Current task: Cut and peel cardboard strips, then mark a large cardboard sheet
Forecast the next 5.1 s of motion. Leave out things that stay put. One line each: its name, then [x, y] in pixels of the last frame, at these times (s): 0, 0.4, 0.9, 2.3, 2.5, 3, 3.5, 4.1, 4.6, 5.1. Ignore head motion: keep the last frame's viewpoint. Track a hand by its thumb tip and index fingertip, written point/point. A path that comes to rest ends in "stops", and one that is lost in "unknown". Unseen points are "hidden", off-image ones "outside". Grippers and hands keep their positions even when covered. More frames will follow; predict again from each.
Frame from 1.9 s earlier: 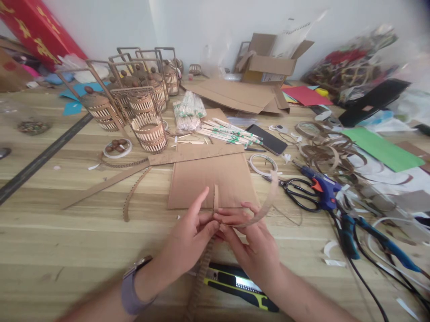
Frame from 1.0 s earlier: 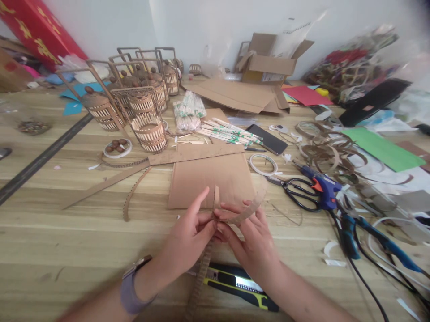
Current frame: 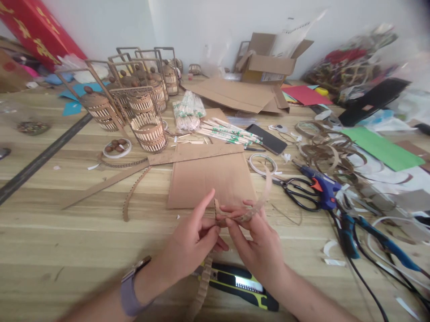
corrugated cardboard strip: [215, 236] [212, 238] [210, 240] [210, 241] [211, 241] [208, 241] stops
left hand: [225, 226]/[212, 192] [223, 221]/[211, 191] [222, 218]/[210, 190] [221, 218]/[209, 190] [224, 224]/[211, 192] [222, 217]/[207, 188] [218, 219]/[210, 198] [220, 220]/[210, 199] [224, 218]/[228, 211] [223, 218]/[229, 216]
right hand: [231, 219]/[228, 223] [225, 221]/[219, 223] [221, 224]/[218, 221] [222, 223]/[218, 219] [229, 220]/[224, 221] [224, 223]/[219, 222] [222, 226]/[217, 226] [221, 223]/[216, 224] [225, 222]/[217, 220] [230, 216]/[222, 214]

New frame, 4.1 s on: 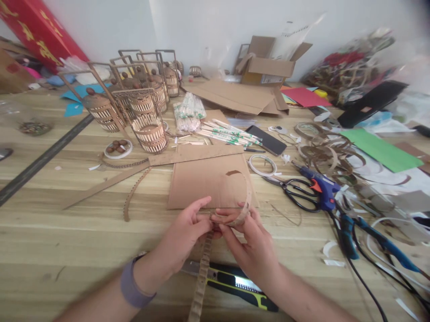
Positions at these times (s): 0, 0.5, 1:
left hand: [220, 220]/[211, 199] [224, 218]/[228, 211] [223, 218]/[229, 217]
right hand: [222, 223]/[217, 224] [225, 222]/[218, 220] [230, 216]/[222, 214]

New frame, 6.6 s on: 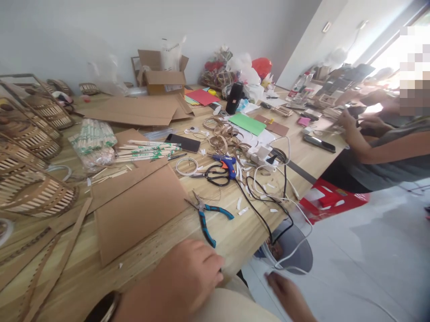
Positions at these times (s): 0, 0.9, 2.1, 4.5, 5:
black power cord: [265, 222] [284, 220] [263, 226] hidden [284, 181]
white power cable: [296, 219] [290, 213] [282, 205] hidden [274, 184]
left hand: [216, 272]/[218, 274] [273, 221]/[281, 213] [255, 220]/[255, 220] unknown
right hand: [267, 272]/[271, 284] [293, 215]/[287, 222] [271, 143]/[260, 140] unknown

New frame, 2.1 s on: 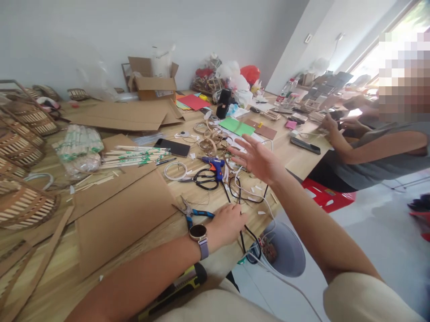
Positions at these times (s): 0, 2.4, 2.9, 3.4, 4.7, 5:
black power cord: [247, 229] hidden [261, 184] [253, 174] [230, 192] [224, 188]
white power cable: [267, 207] hidden [259, 187] [251, 191] [231, 211] [227, 206]

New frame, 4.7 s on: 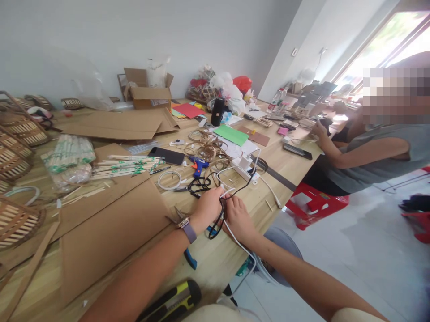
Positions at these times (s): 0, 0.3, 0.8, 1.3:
black power cord: [223, 202] [217, 197] [213, 199] [212, 202]
left hand: [218, 199]/[225, 201] [215, 195]/[219, 197] [212, 198]/[216, 198] [212, 201]/[216, 200]
right hand: [218, 213]/[221, 197] [217, 205]/[217, 199] [236, 207]/[241, 214] [255, 218]/[261, 226]

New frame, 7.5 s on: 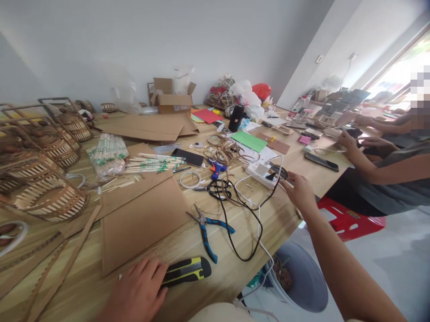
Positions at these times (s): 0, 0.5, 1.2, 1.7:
left hand: [155, 284]/[168, 270] [155, 286]/[170, 266] [161, 281]/[167, 263] [149, 276]/[155, 258]
right hand: [279, 179]/[283, 173] [227, 197]/[228, 199] [196, 189]/[194, 186] [203, 225]/[197, 226]

